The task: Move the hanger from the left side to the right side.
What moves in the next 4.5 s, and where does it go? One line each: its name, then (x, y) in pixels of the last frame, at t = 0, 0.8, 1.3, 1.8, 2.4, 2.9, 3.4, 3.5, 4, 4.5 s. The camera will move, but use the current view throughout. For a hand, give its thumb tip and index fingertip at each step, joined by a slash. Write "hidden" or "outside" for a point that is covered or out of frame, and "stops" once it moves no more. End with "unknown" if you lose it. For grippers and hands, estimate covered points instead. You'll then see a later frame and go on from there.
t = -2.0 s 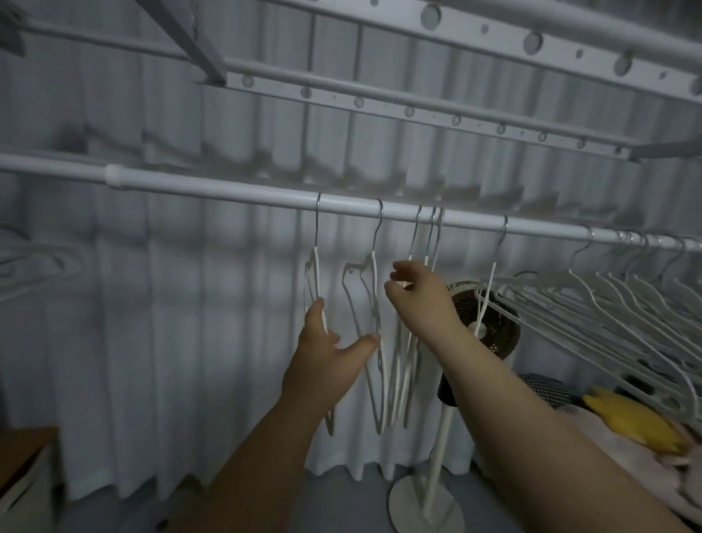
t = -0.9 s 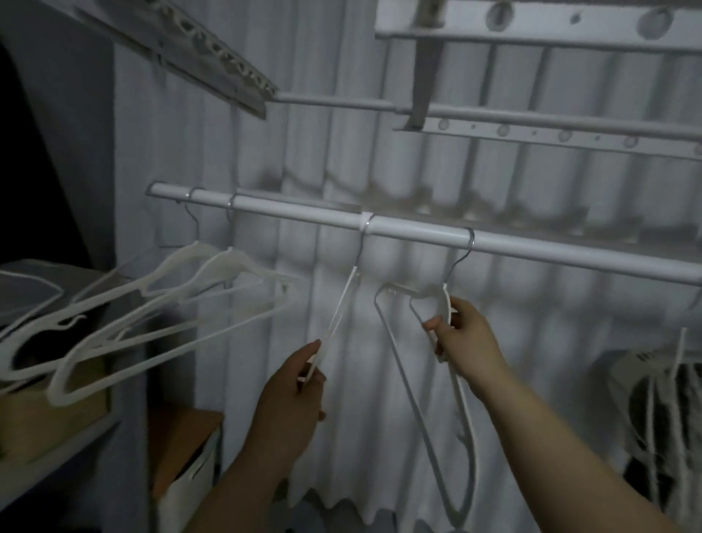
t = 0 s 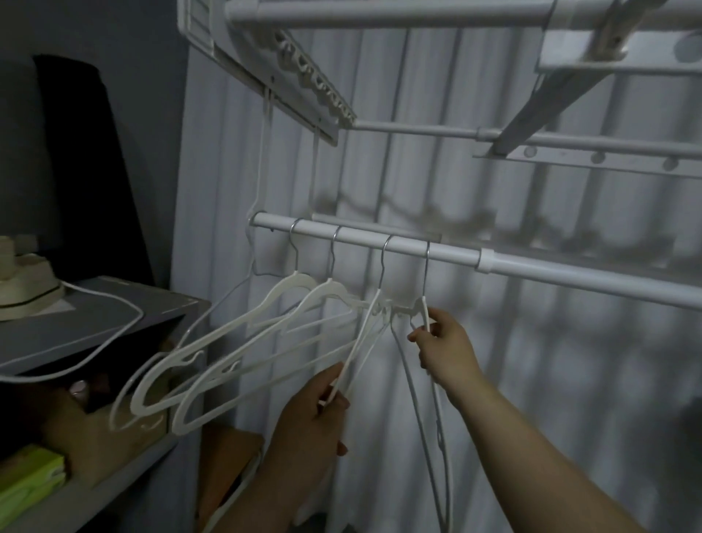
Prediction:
white plastic hanger: (360, 346) (355, 346) (361, 357) (368, 372) (392, 378) stops
left hand: (337, 391)/(351, 363) (336, 386)/(340, 350) (354, 387)/(348, 350) (374, 395)/(355, 353) (370, 390)/(352, 355) (363, 392)/(360, 372) (608, 389)/(675, 416) outside outside outside
right hand: (417, 330)/(410, 312) (409, 330)/(404, 312) (414, 333)/(412, 312) (420, 333)/(421, 309) (418, 329)/(424, 309) (424, 323)/(437, 307) outside outside outside outside

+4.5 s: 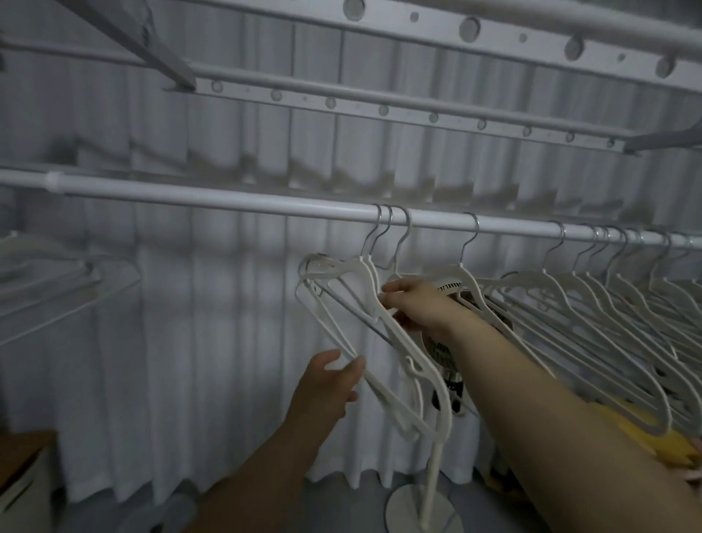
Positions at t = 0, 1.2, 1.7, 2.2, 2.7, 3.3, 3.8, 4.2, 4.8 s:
white plastic hanger: (367, 330) (151, 327) outside outside outside outside outside outside outside
white plastic hanger: (389, 335) (231, 337) (141, 333) (108, 326) (96, 324) (106, 331) (126, 335) (139, 335) (128, 332)
left hand: (361, 353)/(346, 346) (198, 341)/(201, 331) (82, 354)/(70, 346) (6, 343)/(12, 318) outside outside (5, 343)/outside (12, 343)/outside (0, 342)/outside
right hand: (374, 297)/(375, 292) (201, 284)/(206, 275) (103, 274)/(111, 265) (90, 273)/(106, 246) (80, 273)/(89, 245) (92, 274)/(104, 247) (111, 276)/(127, 253) (114, 295)/(139, 263) (100, 297)/(117, 266)

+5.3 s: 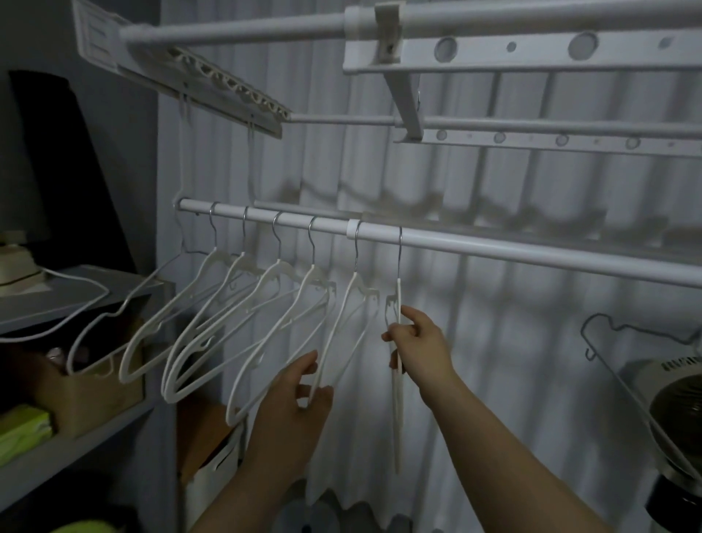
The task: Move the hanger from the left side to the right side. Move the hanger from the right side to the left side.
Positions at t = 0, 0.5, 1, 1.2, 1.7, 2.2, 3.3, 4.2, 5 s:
white plastic hanger: (395, 363) (377, 348) stops
gray wire hanger: (653, 385) (653, 385) (653, 385) (653, 385) (637, 423) (538, 380) (410, 362) (418, 367) hidden
white plastic hanger: hidden hidden outside outside outside (683, 433) (457, 382) (471, 356) (450, 363)
left hand: (325, 380)/(318, 346) (328, 331)/(333, 319) (544, 370)/(593, 384) (671, 429)/outside outside (620, 440)/(622, 412) (417, 388)/(419, 365) (418, 375)/(412, 351) outside
right hand: (392, 324)/(393, 303) (414, 311)/(410, 309) outside outside outside (665, 388)/(662, 354) (455, 344)/(456, 316) (472, 328)/(477, 318) outside

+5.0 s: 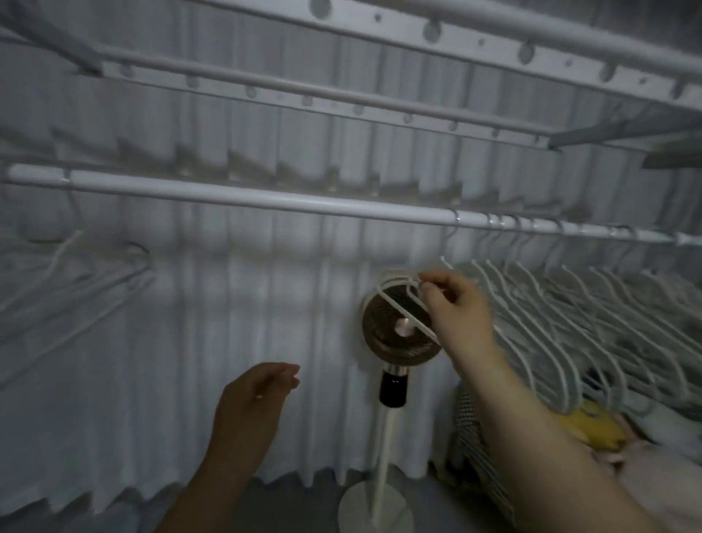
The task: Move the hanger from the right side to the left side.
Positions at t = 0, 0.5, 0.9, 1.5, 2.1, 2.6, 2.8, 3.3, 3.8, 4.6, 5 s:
white plastic hanger: (455, 324) (455, 324) (455, 324) (409, 319) (248, 304) (115, 300) (93, 300) (91, 303) (107, 301) (91, 304) (84, 310)
white plastic hanger: hidden (497, 329) (484, 330) (456, 334) (307, 329) (183, 330) (158, 328) (153, 324) (162, 327) (152, 328) (147, 314)
left hand: (286, 365)/(302, 369) (456, 345)/(477, 354) (529, 361)/(480, 321) (413, 347)/(412, 330) (219, 353)/(228, 325) (61, 353)/(78, 326) (38, 353)/(60, 325) (37, 354)/(55, 323) (54, 355)/(62, 319) (57, 349)/(51, 315) (57, 309)/(78, 297)
right hand: (421, 280)/(412, 271) (508, 296)/(499, 289) (478, 302)/(483, 291) (458, 307)/(454, 314) (304, 311)/(305, 294) (177, 299)/(183, 275) (150, 299)/(159, 275) (145, 298)/(151, 273) (154, 297)/(161, 272) (138, 289)/(157, 273) (200, 273)/(196, 277)

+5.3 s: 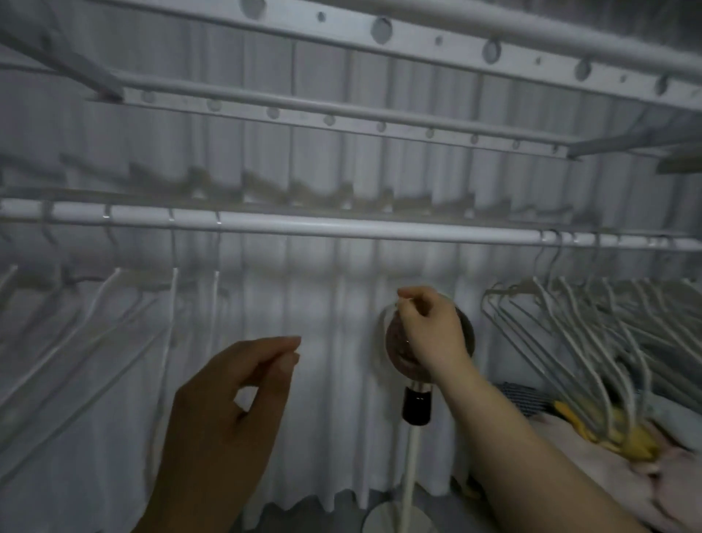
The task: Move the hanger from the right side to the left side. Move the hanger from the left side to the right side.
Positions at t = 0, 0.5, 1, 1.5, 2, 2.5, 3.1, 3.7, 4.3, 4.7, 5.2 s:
white plastic hanger: (554, 346) (554, 346) (556, 333) (477, 326) (328, 336) (256, 339) (239, 341) (259, 337) (266, 345) (306, 358) (306, 358)
gray wire hanger: hidden (607, 354) (591, 354) (503, 352) (367, 362) (291, 370) (287, 372) (311, 372) (323, 376) (295, 336) (295, 336)
left hand: (291, 361)/(309, 348) (562, 366)/(565, 355) (549, 366)/(553, 350) (452, 371)/(451, 348) (294, 391)/(291, 364) (224, 394)/(215, 362) (213, 416)/(202, 362) (245, 426)/(223, 365) (254, 396)/(225, 351) (286, 375)/(269, 352) (482, 396)/(511, 390)
right hand: (400, 297)/(391, 289) (600, 307)/(586, 299) (551, 324)/(550, 312) (486, 319)/(471, 310) (354, 328)/(347, 316) (283, 328)/(276, 316) (275, 330)/(270, 316) (300, 328)/(296, 307) (309, 327)/(302, 311) (344, 314)/(338, 316) (575, 289)/(564, 283)

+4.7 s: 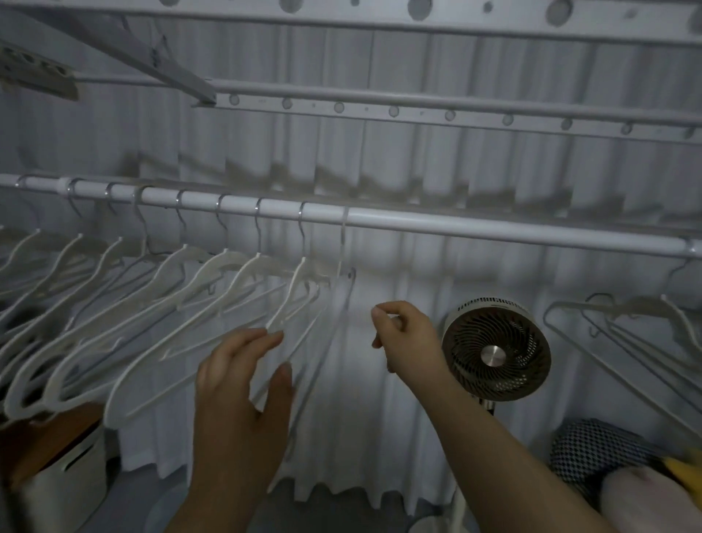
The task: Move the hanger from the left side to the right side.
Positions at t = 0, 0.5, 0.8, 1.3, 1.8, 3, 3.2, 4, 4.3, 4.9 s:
white plastic hanger: (677, 387) (677, 387) (677, 387) (651, 365) (616, 355) (375, 326) (379, 329) (372, 334) (369, 335) (380, 340)
gray wire hanger: (693, 383) (693, 383) (693, 383) outside (628, 389) (414, 360) (430, 363) (462, 373) (442, 366) (454, 371)
left hand: (292, 355)/(283, 331) (516, 421)/(551, 420) outside (684, 422)/(666, 376) (615, 396)/(639, 399) (346, 366)/(351, 352) (351, 373)/(358, 352) (347, 377)/(358, 369) (344, 378)/(352, 377) (372, 398)/(364, 376)
right hand: (371, 307)/(368, 309) (673, 311)/(656, 302) outside outside (632, 340)/(618, 327) (409, 317)/(402, 299) (422, 319)/(417, 300) (447, 322)/(442, 303) (435, 322)/(429, 306) (430, 318)/(427, 310)

